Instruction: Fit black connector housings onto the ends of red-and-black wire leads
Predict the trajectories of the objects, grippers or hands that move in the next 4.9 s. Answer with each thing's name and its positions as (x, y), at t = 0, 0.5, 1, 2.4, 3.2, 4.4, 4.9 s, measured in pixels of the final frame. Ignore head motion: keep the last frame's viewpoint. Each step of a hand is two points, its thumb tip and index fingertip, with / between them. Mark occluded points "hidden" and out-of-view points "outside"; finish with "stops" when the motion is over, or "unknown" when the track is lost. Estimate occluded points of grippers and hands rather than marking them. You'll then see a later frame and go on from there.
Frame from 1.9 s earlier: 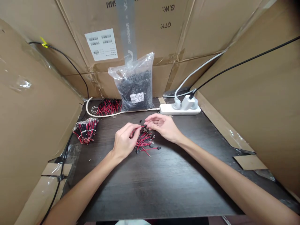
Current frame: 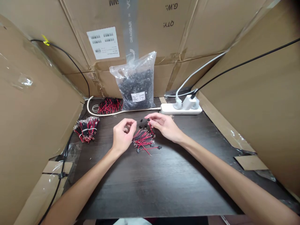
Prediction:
red wire lead: (150, 126) (146, 126) (148, 123) (136, 120) (139, 122) (146, 128) (145, 125)
small black connector housing: (135, 122) (143, 127) (142, 126) (129, 119) (130, 120) (139, 125) (139, 124)
left hand: (136, 124)/(137, 125) (143, 129)/(146, 126) (143, 129)/(142, 126) (132, 120)/(130, 118) (132, 121)/(131, 119) (141, 128)/(141, 125) (140, 126)/(138, 123)
right hand: (148, 121)/(145, 119) (145, 127)/(141, 119) (145, 125)/(145, 125) (149, 129)/(147, 130) (151, 129)/(151, 132) (150, 120)/(153, 113) (149, 124)/(149, 119)

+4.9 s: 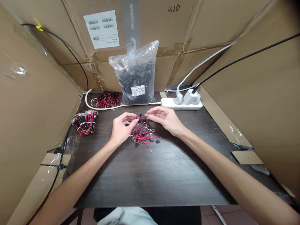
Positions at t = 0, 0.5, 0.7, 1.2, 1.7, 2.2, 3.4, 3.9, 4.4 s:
right hand: (148, 118)/(148, 113) (145, 119)/(146, 112) (146, 120)/(145, 112) (144, 120)/(145, 109) (144, 120)/(148, 106) (144, 120)/(148, 106) (144, 120)/(146, 109) (144, 121)/(145, 111) (144, 121)/(145, 112)

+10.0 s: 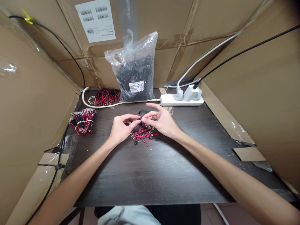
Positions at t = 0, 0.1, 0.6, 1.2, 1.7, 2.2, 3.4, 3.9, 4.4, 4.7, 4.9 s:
red wire lead: (148, 117) (147, 117) (147, 118) (143, 118) (138, 118) (138, 120) hidden hidden hidden hidden hidden
small black connector housing: (140, 119) (140, 119) (140, 119) (136, 118) (131, 114) (134, 111) hidden hidden hidden hidden hidden
black wire lead: (145, 119) (145, 119) (145, 120) (142, 119) (137, 119) (136, 118) hidden hidden hidden hidden hidden
small black connector housing: hidden hidden hidden hidden hidden hidden (143, 119) (142, 117) (133, 111) (134, 113) (136, 113)
left hand: (141, 121)/(140, 118) (141, 122)/(140, 119) (141, 122)/(140, 119) (139, 121)/(138, 118) (133, 117)/(133, 113) (141, 121)/(136, 110) (139, 122)/(141, 117) (141, 119)/(143, 117) (133, 113)/(134, 111) (135, 115)/(136, 113) (136, 115)/(136, 113)
right hand: (141, 121)/(144, 105) (141, 121)/(145, 105) (141, 122)/(143, 107) (143, 116)/(143, 109) (142, 121)/(142, 115) (138, 126)/(142, 120) (145, 112)/(148, 116) (146, 110)/(150, 114) (144, 124)/(142, 122) (143, 123)/(144, 124) (143, 122)/(145, 124)

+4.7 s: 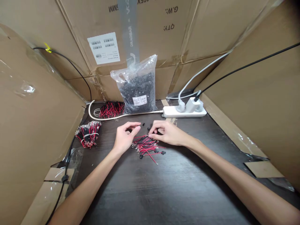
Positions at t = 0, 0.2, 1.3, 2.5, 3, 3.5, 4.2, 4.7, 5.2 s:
black wire lead: hidden (149, 134) (151, 125) (148, 128) (147, 126) (147, 127) (148, 130) stops
left hand: (141, 127)/(141, 125) (142, 128)/(142, 126) (145, 132)/(145, 129) (144, 130)/(144, 126) (141, 127)/(141, 123) (142, 127)/(142, 125) (145, 130)/(145, 126) stops
right hand: (149, 136)/(150, 136) (149, 134)/(151, 137) (153, 123)/(152, 123) (149, 131)/(147, 122) (148, 131)/(148, 124) (147, 131)/(147, 125) (147, 131)/(147, 124) (148, 131)/(149, 124) (148, 132)/(150, 124)

